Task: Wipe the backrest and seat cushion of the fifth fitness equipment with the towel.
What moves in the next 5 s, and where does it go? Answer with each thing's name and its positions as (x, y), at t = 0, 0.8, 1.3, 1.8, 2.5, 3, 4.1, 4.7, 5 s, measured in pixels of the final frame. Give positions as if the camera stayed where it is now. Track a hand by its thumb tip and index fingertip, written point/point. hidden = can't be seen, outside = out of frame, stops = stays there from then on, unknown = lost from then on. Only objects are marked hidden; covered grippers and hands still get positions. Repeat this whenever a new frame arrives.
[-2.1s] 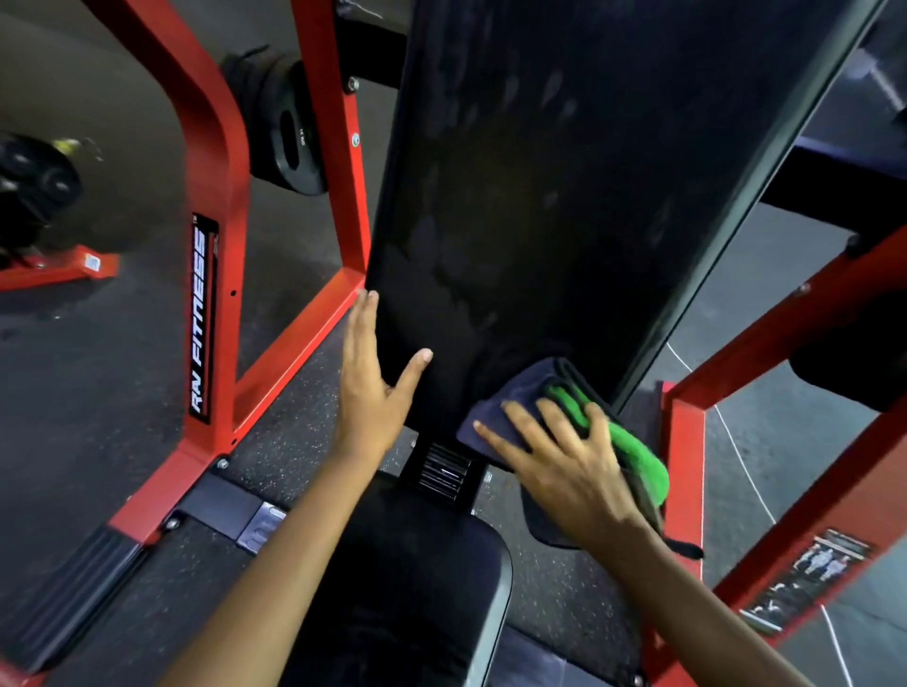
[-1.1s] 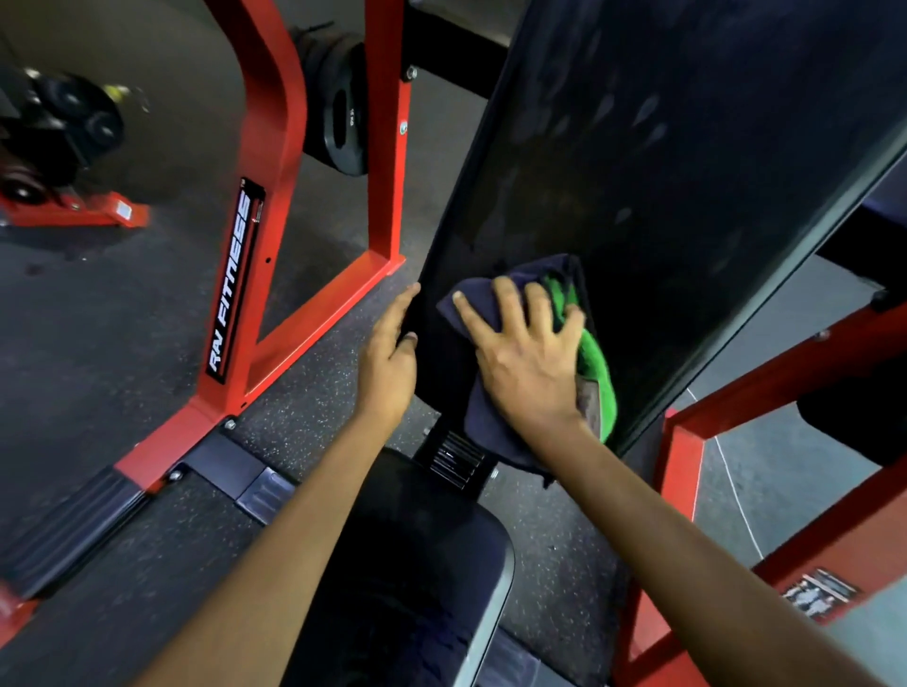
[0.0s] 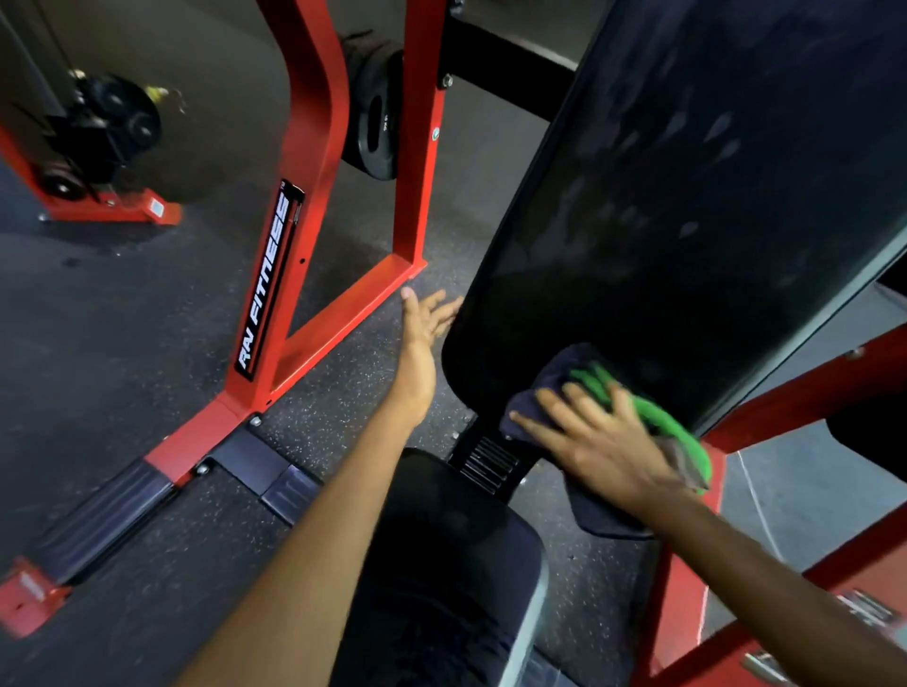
navy and green towel: (607, 436) (584, 459) (683, 460) (705, 445) (765, 386) (847, 316) outside outside outside
left hand: (402, 298)/(446, 294) (450, 317)/(455, 300) (551, 351)/(498, 295) (857, 224)/outside outside outside outside outside outside
right hand: (556, 426)/(525, 397) (548, 465)/(513, 432) (657, 435)/(642, 385) (750, 399)/(805, 348) (833, 333)/(875, 292) (902, 260)/outside outside outside outside

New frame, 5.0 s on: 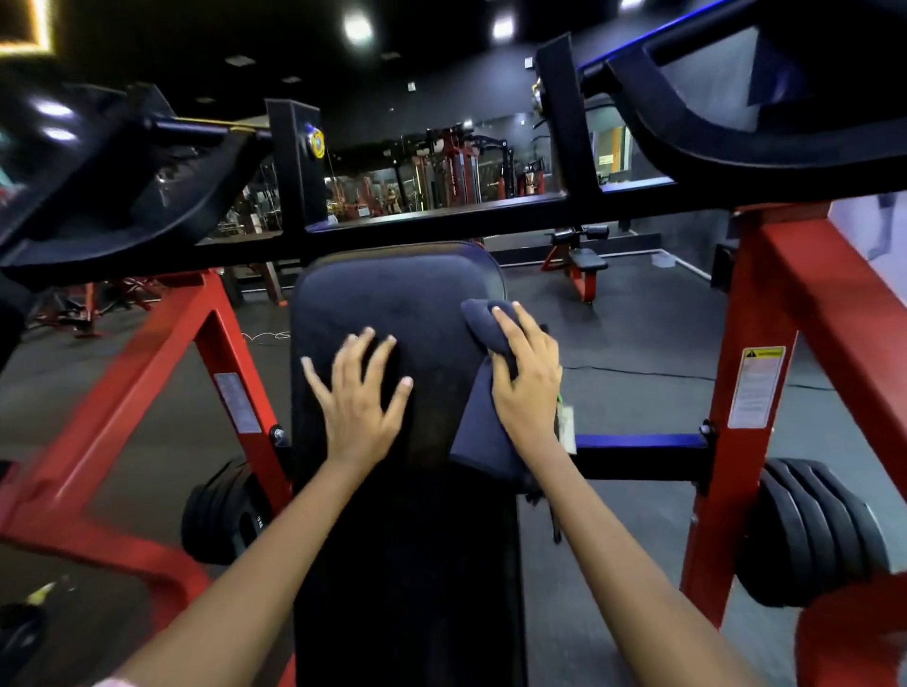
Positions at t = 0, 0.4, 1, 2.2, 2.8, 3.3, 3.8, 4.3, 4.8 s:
navy and green towel: (499, 399) (486, 322) (422, 279) (343, 303) (331, 372) (329, 428) (344, 506) (356, 601) outside
left hand: (403, 375)/(382, 337) (394, 350)/(356, 308) (370, 351)/(341, 319) (341, 457)/(322, 422) (329, 543)/(315, 504) (334, 609)/(315, 560) outside/(310, 634) outside outside
right hand: (498, 349)/(497, 308) (475, 262)/(477, 230) (355, 246)/(369, 230) (272, 335)/(280, 318) (280, 431)/(287, 411) (273, 468)/(279, 443) (301, 554)/(282, 526) (331, 652)/(285, 632) outside/(350, 683)

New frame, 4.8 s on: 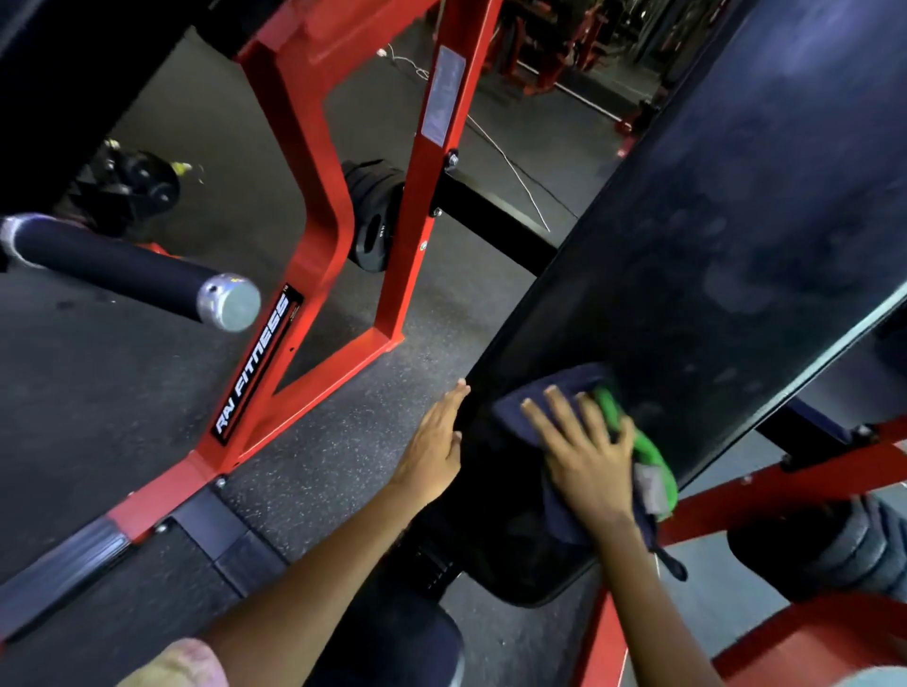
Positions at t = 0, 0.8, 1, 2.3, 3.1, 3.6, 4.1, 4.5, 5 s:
navy and green towel: (588, 446) (536, 522) (578, 487) (537, 605) outside outside outside outside outside
left hand: (449, 437)/(463, 387) (428, 463)/(459, 395) (429, 467)/(457, 394) (410, 530)/(447, 463) (407, 602)/(423, 600) outside outside outside outside
right hand: (556, 444)/(539, 396) (508, 517)/(488, 474) (550, 469)/(545, 422) (494, 608)/(465, 568) (406, 620)/(404, 577) outside outside outside outside

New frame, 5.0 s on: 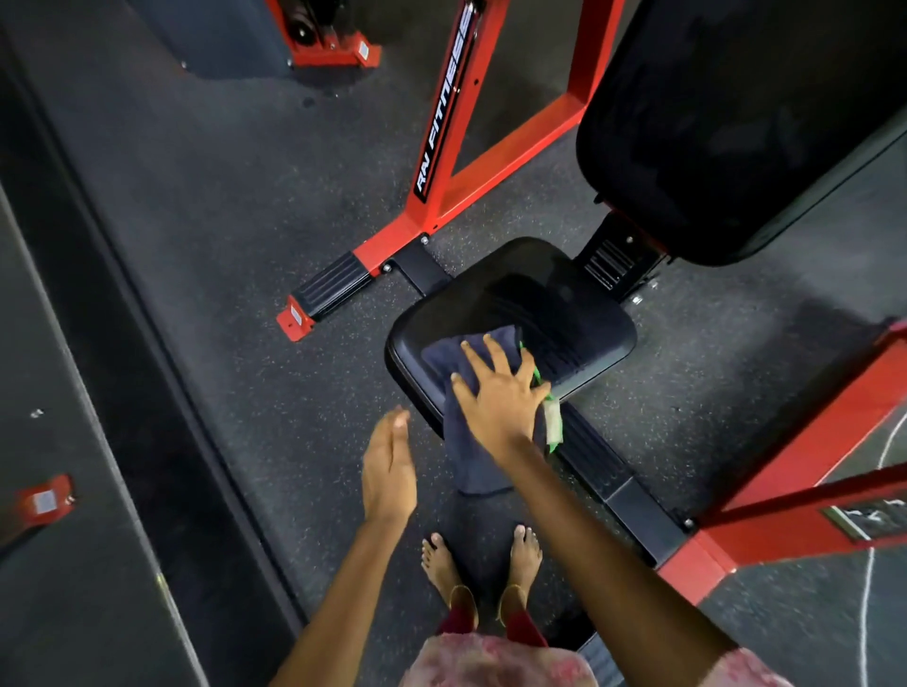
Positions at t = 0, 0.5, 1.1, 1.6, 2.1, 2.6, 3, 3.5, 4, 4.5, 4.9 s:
navy and green towel: (489, 408) (503, 381) (496, 402) (498, 389) (474, 376) (486, 341) (510, 313) (522, 292) (512, 300) (521, 289) (525, 305)
left hand: (400, 419)/(415, 409) (373, 344)/(399, 331) (359, 348)/(392, 335) (349, 347)/(389, 336) (337, 351)/(362, 339) (393, 301)/(392, 297) (428, 299)/(407, 299) (426, 305)/(411, 311) stops
right hand: (450, 367)/(464, 338) (471, 354)/(479, 321) (454, 399)/(444, 365) (453, 375)/(437, 351) (428, 362)/(416, 341) (443, 308)/(445, 284) (472, 278)/(480, 258) (482, 259)/(489, 243) (463, 274)/(466, 251) (480, 261)/(482, 238) (490, 273)/(498, 249)

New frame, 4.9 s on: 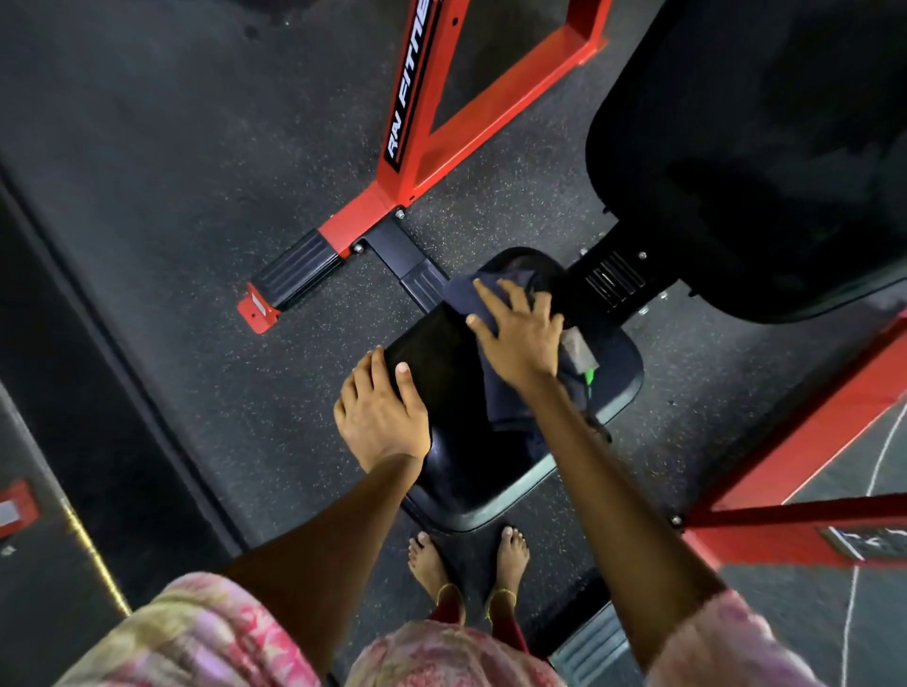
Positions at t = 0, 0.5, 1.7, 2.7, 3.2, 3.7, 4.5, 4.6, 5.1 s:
navy and green towel: (519, 347) (510, 459) (618, 426) (577, 369) (556, 346) (536, 323) (618, 401) (612, 413) (599, 364)
left hand: (396, 366)/(379, 358) (393, 366)/(377, 349) (521, 385)/(477, 339) (520, 390)/(474, 354) (518, 391)/(474, 355) (517, 390)/(474, 355) (523, 385)/(478, 338) stops
right hand: (475, 309)/(485, 274) (470, 429)/(474, 387) (618, 372)/(633, 344) (528, 342)/(526, 314) (511, 332)/(499, 302) (487, 289)/(484, 260) (631, 345)/(653, 336) (628, 363)/(652, 352) (552, 324)/(559, 295)

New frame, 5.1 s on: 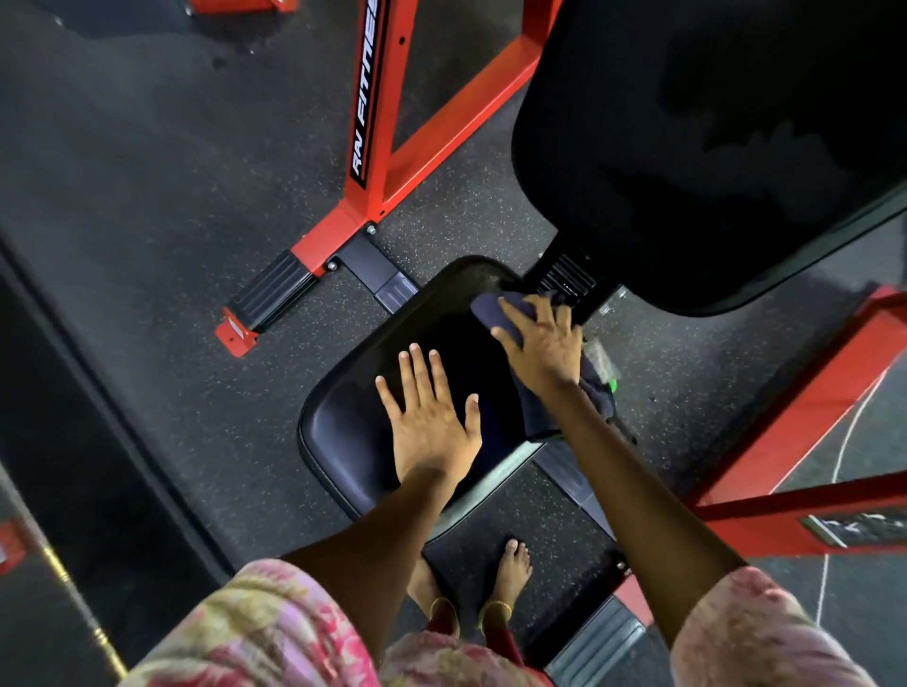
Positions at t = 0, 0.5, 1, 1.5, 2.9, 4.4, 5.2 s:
navy and green towel: (550, 365) (525, 343) (505, 309) (579, 358) (467, 508) (372, 494) (423, 366)
left hand: (469, 392)/(424, 348) (468, 391)/(424, 348) (467, 392)/(425, 348) (467, 390)/(425, 347) (374, 459)/(339, 408) (227, 410)/(283, 416) (296, 383)/(312, 385)
right hand: (500, 329)/(507, 300) (473, 324)/(467, 292) (462, 289)/(462, 258) (555, 312)/(576, 300) (479, 466)/(511, 442) (304, 470)/(292, 433) (352, 331)/(372, 311)

